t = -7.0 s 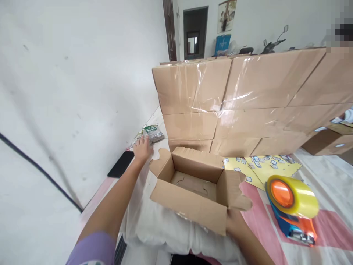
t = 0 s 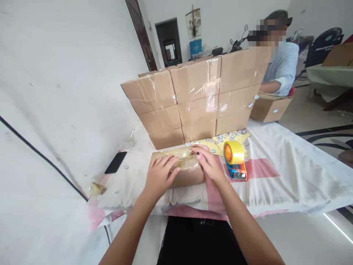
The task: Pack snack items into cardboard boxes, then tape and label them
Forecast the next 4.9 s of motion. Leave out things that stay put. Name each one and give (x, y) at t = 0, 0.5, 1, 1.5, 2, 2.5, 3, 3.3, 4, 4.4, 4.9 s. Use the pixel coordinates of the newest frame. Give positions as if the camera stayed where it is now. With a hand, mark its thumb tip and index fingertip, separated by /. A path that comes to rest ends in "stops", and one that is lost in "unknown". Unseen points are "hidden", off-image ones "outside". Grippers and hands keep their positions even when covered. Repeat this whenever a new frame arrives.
small cardboard box: (178, 168) (175, 168) (174, 168) (173, 168) (173, 170) (171, 167) stops
tape dispenser with yellow tape roll: (235, 159) (235, 159) (245, 164) (245, 157) (240, 166) (238, 191) (237, 192) (222, 170) (230, 166) (233, 166) (226, 169)
left hand: (176, 167)/(177, 159) (188, 174)/(183, 159) (187, 174)/(183, 159) (188, 174)/(183, 160) (187, 171)/(183, 161) (222, 190)/(217, 164) (232, 191)/(224, 179) (222, 174)/(209, 163) (219, 177)/(218, 165) (224, 179)/(228, 182) (225, 184)/(229, 188)
right hand: (195, 156)/(189, 152) (216, 157)/(219, 151) (220, 165)/(235, 160) (226, 151)/(232, 154) (263, 162)/(252, 169) (273, 168)/(259, 194) (257, 164)/(249, 170) (233, 175)/(225, 180) (232, 166)/(234, 154) (246, 165)/(232, 160) (245, 166)/(227, 164)

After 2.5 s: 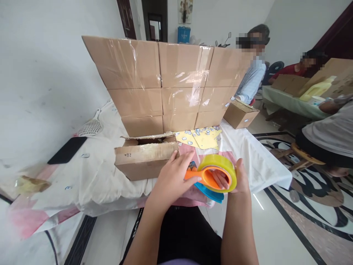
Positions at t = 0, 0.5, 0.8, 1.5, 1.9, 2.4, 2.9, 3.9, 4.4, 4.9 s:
tape dispenser with yellow tape roll: (212, 177) (211, 178) (202, 159) (208, 156) (209, 156) (202, 159) (203, 163) (219, 158) (229, 154) (216, 148)
left hand: (199, 178)/(197, 153) (207, 177)/(201, 167) (200, 163)/(189, 153) (197, 165)/(197, 155) (200, 167)/(203, 170) (201, 172)/(203, 176) (202, 186)/(205, 189) (194, 227)/(194, 240) (49, 236)/(52, 233) (119, 187)/(120, 186)
right hand: (241, 157)/(227, 179) (231, 154)/(223, 159) (213, 163)/(204, 168) (209, 156)/(212, 145) (221, 155)/(209, 151) (218, 156)/(203, 155) (222, 155)/(207, 154) unknown

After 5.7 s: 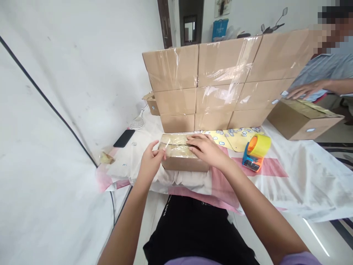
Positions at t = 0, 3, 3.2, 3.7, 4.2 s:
small cardboard box: (185, 152) (189, 148) (187, 145) (189, 146) (185, 148)
strip of clear tape: (167, 145) (186, 143) (185, 141) (189, 142) (186, 143)
left hand: (166, 146)/(160, 141) (171, 144)/(173, 134) (171, 144)/(173, 135) (166, 143)/(170, 141) (161, 148)/(164, 147)

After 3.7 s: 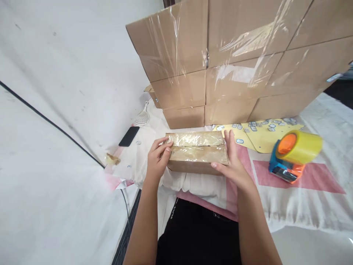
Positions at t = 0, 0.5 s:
left hand: (168, 147)/(172, 143) (162, 154)/(166, 151)
right hand: (207, 162)/(230, 130) (206, 169)/(228, 132)

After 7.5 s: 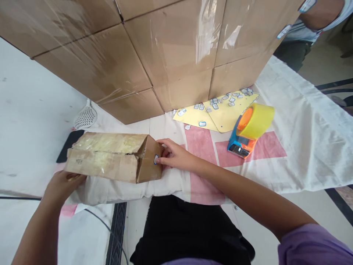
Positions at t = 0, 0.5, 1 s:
left hand: (84, 176)/(81, 175) (78, 176)/(75, 173) (75, 177)/(72, 173)

